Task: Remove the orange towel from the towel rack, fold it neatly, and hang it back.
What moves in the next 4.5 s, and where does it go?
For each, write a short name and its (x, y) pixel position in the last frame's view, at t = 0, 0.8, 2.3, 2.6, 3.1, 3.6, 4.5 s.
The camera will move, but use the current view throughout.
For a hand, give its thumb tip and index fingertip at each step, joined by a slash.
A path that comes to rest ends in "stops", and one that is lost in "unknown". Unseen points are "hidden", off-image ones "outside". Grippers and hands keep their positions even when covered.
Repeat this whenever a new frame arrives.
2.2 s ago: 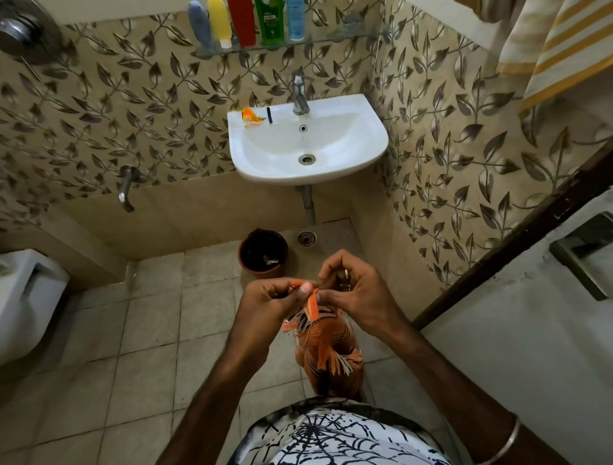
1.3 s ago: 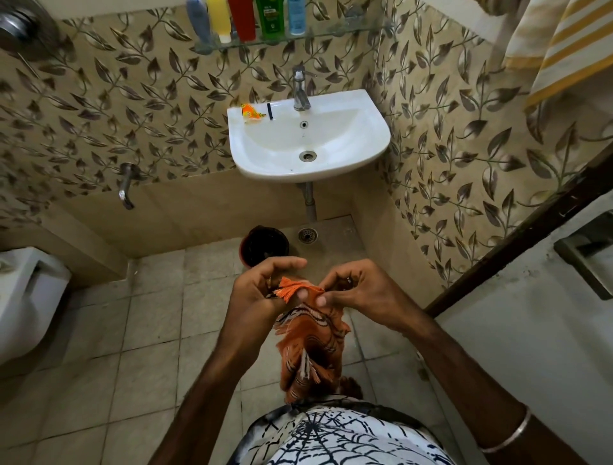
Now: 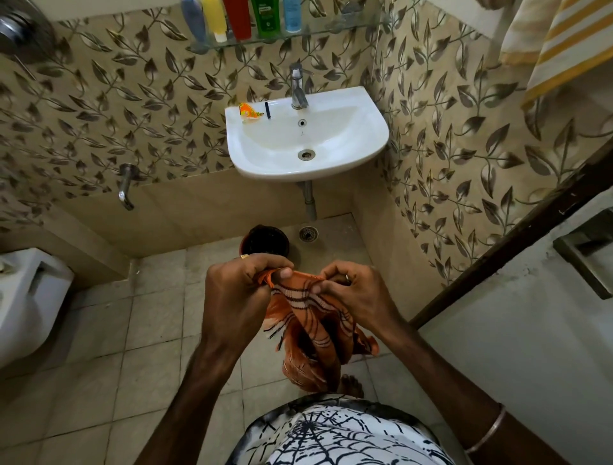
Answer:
orange plaid towel: (312, 331) (300, 325) (322, 336) (314, 338) (289, 339) (299, 345) (300, 335)
left hand: (280, 270)/(288, 260) (258, 262)/(264, 257) (316, 319)/(305, 269) (309, 297)/(314, 286) (292, 292)/(292, 286) (311, 323)/(311, 258) (286, 293)/(292, 283)
right hand: (313, 288)/(318, 283) (313, 294)/(318, 290) (327, 291)/(332, 283) (334, 298)/(333, 289) (322, 311)/(322, 302) (309, 315)/(317, 307) (329, 302)/(316, 292)

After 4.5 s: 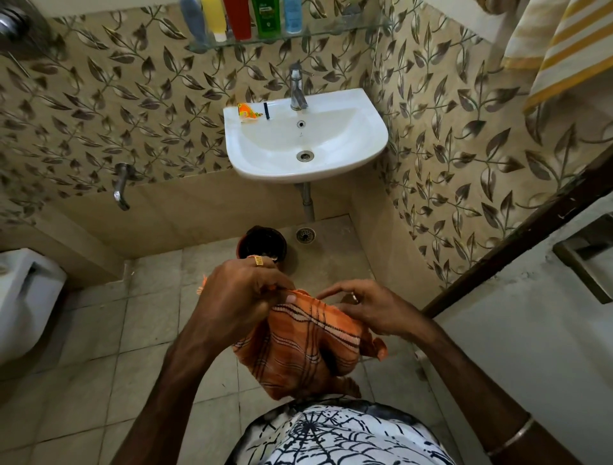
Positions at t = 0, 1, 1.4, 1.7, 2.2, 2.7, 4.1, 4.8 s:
orange plaid towel: (302, 340) (298, 329) (299, 323) (301, 327) (303, 342) (329, 348) (300, 319) (310, 322)
left hand: (289, 298)/(295, 287) (249, 281)/(250, 272) (248, 285)/(250, 274) (245, 288)/(249, 277) (290, 316)/(284, 257) (329, 305)/(334, 299) (269, 276)/(269, 267) (273, 213)/(265, 228)
right hand: (331, 307)/(318, 296) (350, 293)/(352, 299) (358, 305)/(352, 300) (360, 304)/(348, 296) (345, 301)/(339, 297) (343, 305)/(340, 300) (385, 269)/(386, 265) (382, 279)/(373, 276)

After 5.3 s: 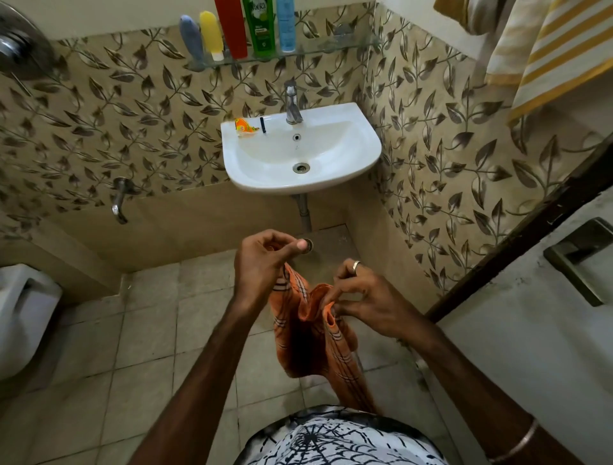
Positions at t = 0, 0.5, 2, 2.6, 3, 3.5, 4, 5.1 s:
orange plaid towel: (312, 331) (311, 341) (319, 341) (310, 350) (307, 339) (315, 326) (304, 312) (318, 302)
left hand: (305, 243)/(297, 245) (318, 287)/(316, 259) (303, 289)/(317, 270) (273, 290)/(302, 285) (264, 279)/(289, 271) (249, 263)/(269, 250) (231, 253)/(248, 236) (208, 269)/(235, 250)
right hand: (328, 311)/(324, 306) (307, 289)/(305, 286) (316, 286)/(327, 280) (309, 317)/(311, 303) (320, 321)/(316, 305) (340, 322)/(332, 304) (375, 310)/(358, 272) (397, 255)/(400, 247)

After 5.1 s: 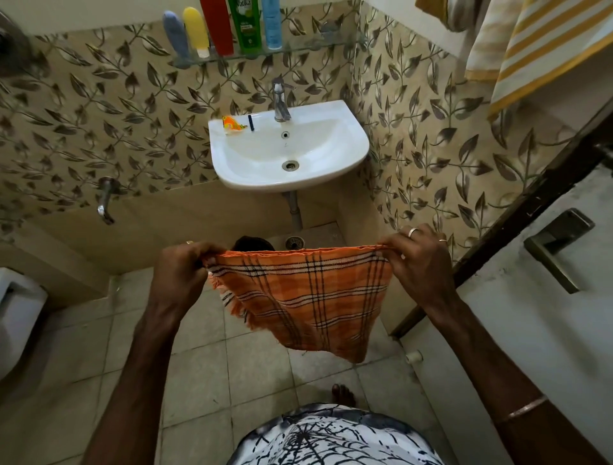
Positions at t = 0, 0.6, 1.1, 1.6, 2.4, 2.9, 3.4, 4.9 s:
orange plaid towel: (306, 295) (309, 287) (308, 294) (295, 303) (309, 277) (321, 275) (318, 274) (297, 238)
left hand: (196, 265)/(223, 246) (217, 247)/(226, 241) (210, 235)/(219, 223) (224, 238)/(234, 227) (276, 256)/(287, 241) (311, 243)/(315, 226) (310, 232)/(308, 200) (300, 173)/(295, 162)
right hand: (383, 248)/(386, 240) (391, 241)/(382, 230) (379, 254)/(354, 232) (348, 315)/(308, 271) (333, 248)/(331, 225) (329, 233)/(351, 185) (333, 220)/(341, 187) (342, 209)/(330, 203)

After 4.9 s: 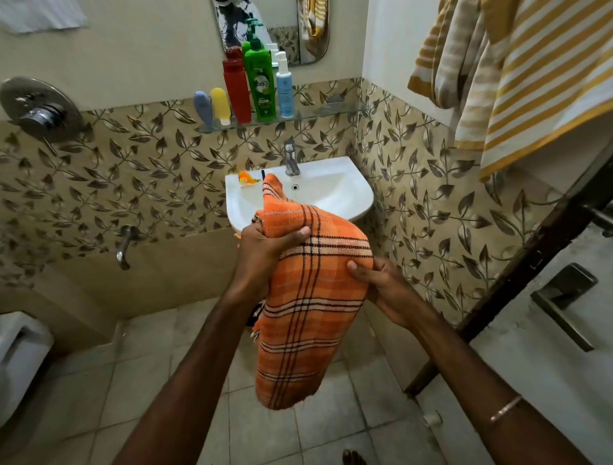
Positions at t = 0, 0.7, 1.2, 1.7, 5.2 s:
orange plaid towel: (305, 292) (312, 316) (312, 297) (314, 301) hidden
left hand: (308, 233)/(303, 222) (304, 275)/(303, 254) (300, 306)/(304, 276) (297, 262)/(281, 229) unknown
right hand: (347, 266)/(336, 258) (367, 206)/(326, 223) (346, 261)/(338, 256) (339, 259)/(352, 219) unknown

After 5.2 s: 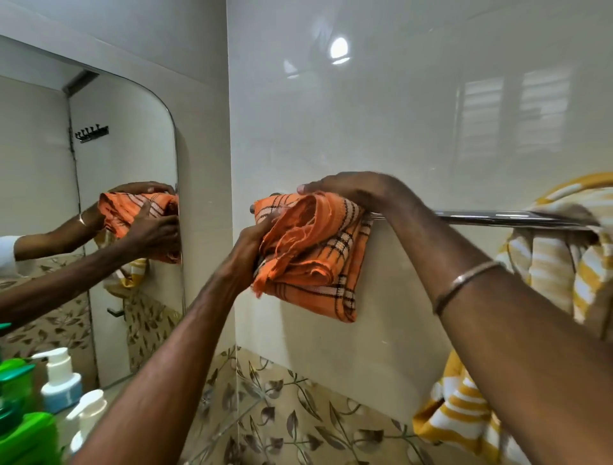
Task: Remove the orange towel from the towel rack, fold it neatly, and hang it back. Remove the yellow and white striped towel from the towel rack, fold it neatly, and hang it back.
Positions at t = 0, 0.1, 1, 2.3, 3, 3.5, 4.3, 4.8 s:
orange plaid towel: hidden (311, 249) (310, 250) (309, 242) (342, 257) stops
yellow and white striped towel: (556, 278) (556, 278) (556, 278) (556, 278) (565, 446) outside outside hidden

